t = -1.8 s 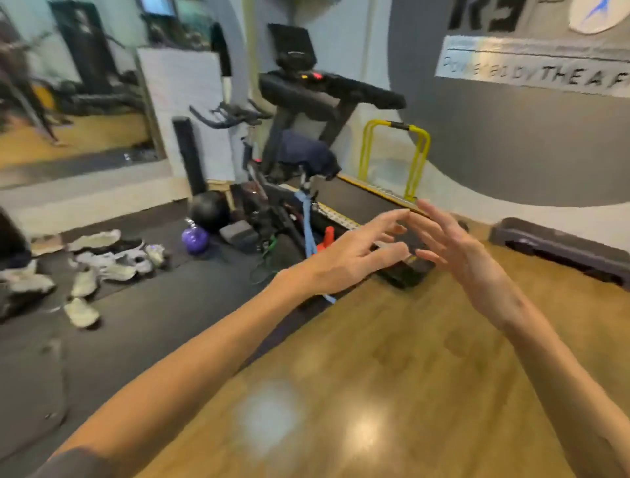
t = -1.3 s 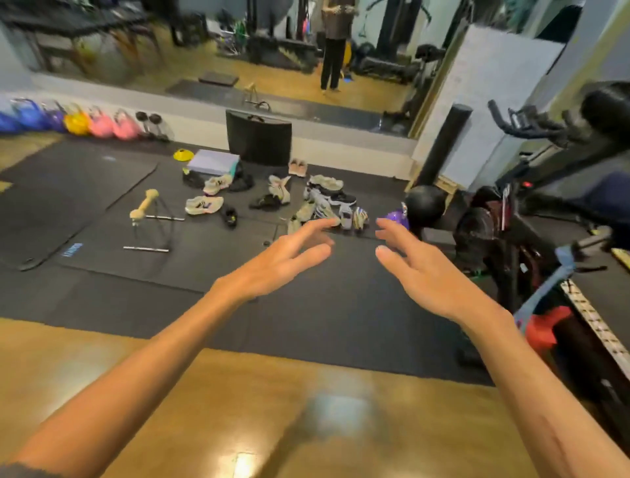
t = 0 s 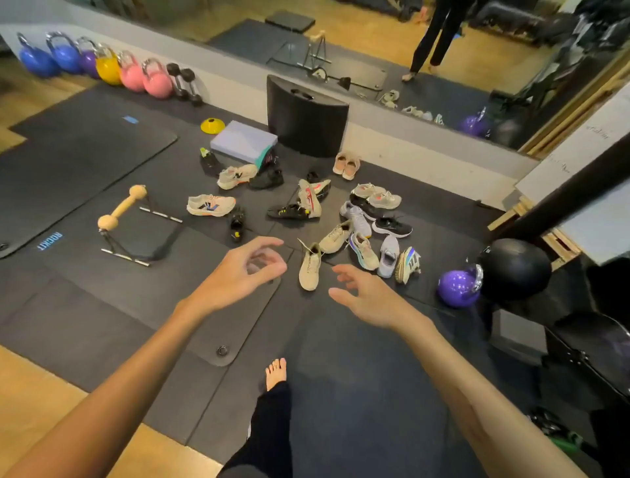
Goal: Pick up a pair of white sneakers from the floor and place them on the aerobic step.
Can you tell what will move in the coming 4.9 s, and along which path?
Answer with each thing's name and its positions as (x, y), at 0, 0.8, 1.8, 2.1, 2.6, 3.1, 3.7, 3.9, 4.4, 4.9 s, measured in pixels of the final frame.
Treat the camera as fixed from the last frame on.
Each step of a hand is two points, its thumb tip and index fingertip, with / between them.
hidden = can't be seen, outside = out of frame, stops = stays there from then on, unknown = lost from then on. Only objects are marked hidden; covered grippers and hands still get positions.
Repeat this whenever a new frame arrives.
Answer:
off-white mesh sneaker with green heel: (310, 268) (310, 268) (311, 272) (310, 270) (309, 230) (328, 241) (324, 242) (326, 240) (319, 189) (321, 105)
off-white mesh sneaker with green heel: (335, 239) (335, 239) (334, 240) (334, 239) (332, 241) (318, 264) (314, 262) (313, 256) (292, 195) (277, 132)
left hand: (285, 265)/(286, 247) (345, 152)/(337, 149) (324, 267)/(317, 261) (320, 255)/(315, 248) (310, 228)/(307, 224) (329, 242)/(332, 242) (340, 261)/(337, 260) (332, 252)/(330, 252) (291, 188)/(293, 187) (296, 102)/(288, 101)
right hand: (329, 289)/(331, 268) (357, 169)/(357, 162) (337, 236)/(343, 229) (337, 237)/(343, 227) (334, 236)/(337, 234) (322, 255)/(325, 258) (340, 253)/(335, 249) (337, 245)/(334, 246) (319, 184)/(307, 179) (323, 83)/(318, 82)

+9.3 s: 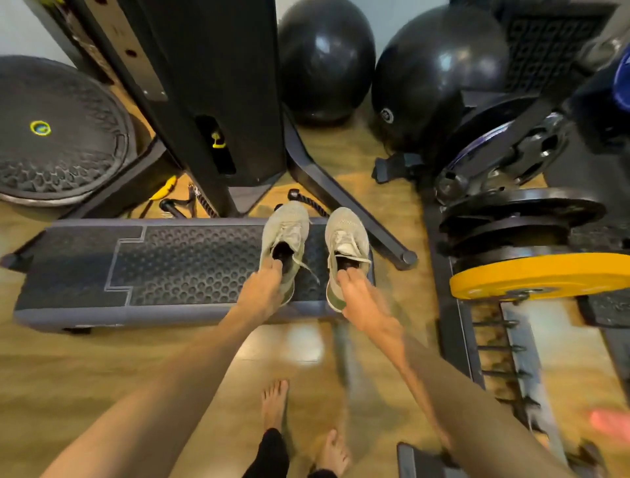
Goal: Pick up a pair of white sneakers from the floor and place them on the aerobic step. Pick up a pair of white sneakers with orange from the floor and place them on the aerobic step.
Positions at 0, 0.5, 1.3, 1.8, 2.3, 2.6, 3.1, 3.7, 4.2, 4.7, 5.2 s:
off-white mesh sneaker with green heel: (348, 254) (343, 263) (433, 308) hidden hidden hidden hidden hidden hidden hidden hidden
off-white mesh sneaker with green heel: (283, 248) (304, 258) (346, 302) hidden hidden hidden hidden hidden hidden hidden hidden
left hand: (280, 283)/(277, 273) (305, 308)/(304, 295) outside unknown
right hand: (348, 307)/(341, 281) (342, 317)/(337, 301) outside unknown

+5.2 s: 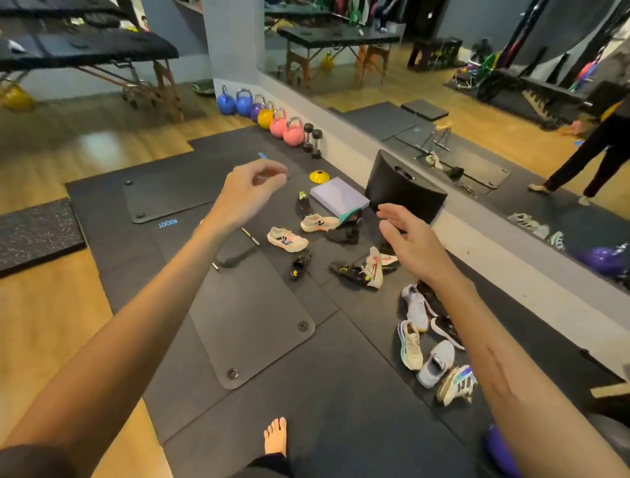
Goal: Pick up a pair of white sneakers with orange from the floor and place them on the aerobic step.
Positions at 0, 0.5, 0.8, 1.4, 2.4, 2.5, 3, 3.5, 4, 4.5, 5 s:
white sneaker with orange accents: (287, 239) (287, 239) (287, 239) (287, 239) (287, 239) (292, 241) (287, 250) (295, 220) (288, 124) (303, 88) (300, 117)
white sneaker with orange accents: (320, 223) (320, 223) (320, 223) (320, 223) (320, 223) (320, 223) (322, 229) (307, 211) (296, 109) (318, 110) (309, 135)
left hand: (283, 177)/(289, 172) (317, 141)/(321, 142) (347, 121)/(348, 120) (333, 109)/(331, 107) (292, 212)/(285, 212) (291, 222)/(286, 226) (291, 237)/(286, 239) (301, 208)/(298, 207) (313, 112)/(312, 110) (339, 62)/(326, 46) (348, 80)/(323, 75)
right hand: (382, 223)/(378, 206) (392, 163)/(389, 154) (399, 150)/(394, 145) (372, 117)/(367, 118) (313, 208)/(311, 204) (313, 217)/(311, 213) (310, 232)/(309, 225) (302, 194)/(307, 197) (300, 89)/(303, 91) (324, 73)/(324, 72) (314, 92)/(318, 92)

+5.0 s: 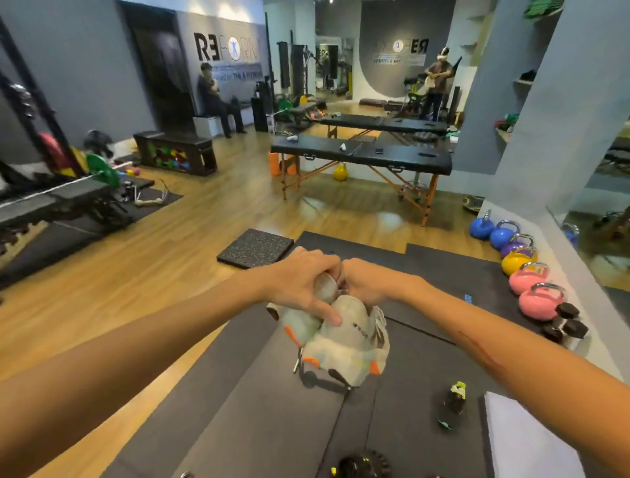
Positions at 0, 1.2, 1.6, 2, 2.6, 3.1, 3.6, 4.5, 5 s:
white sneaker with orange accents: (303, 313) outside outside outside outside outside outside outside outside
white sneaker with orange accents: (348, 342) outside outside outside outside outside outside outside outside
left hand: (345, 324)/(331, 285) outside outside outside outside outside outside outside outside
right hand: (336, 297)/(346, 300) outside outside outside outside outside outside outside outside

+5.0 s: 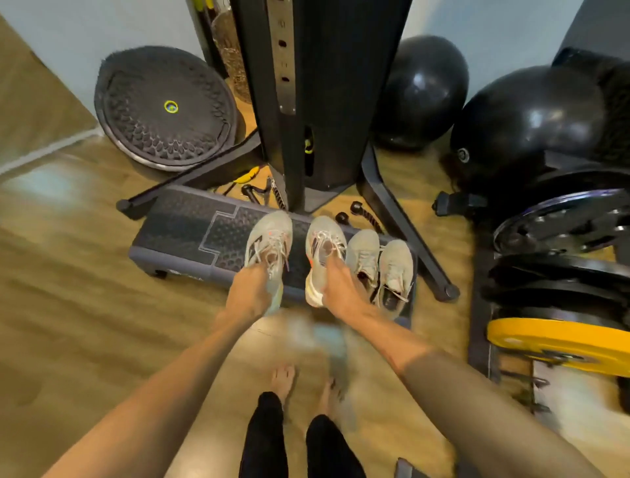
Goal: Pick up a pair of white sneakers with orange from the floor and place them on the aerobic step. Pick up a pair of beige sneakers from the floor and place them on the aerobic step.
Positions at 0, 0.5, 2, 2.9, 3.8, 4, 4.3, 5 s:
white sneaker with orange accents: (268, 256) (297, 240) (276, 212) hidden hidden hidden hidden hidden
white sneaker with orange accents: (324, 258) (322, 256) (317, 226) hidden hidden hidden hidden hidden
left hand: (263, 289)/(263, 279) (280, 277)/(282, 271) (394, 117)/(414, 76) unknown
right hand: (329, 288)/(327, 252) (321, 293)/(316, 278) (446, 117)/(471, 86) unknown

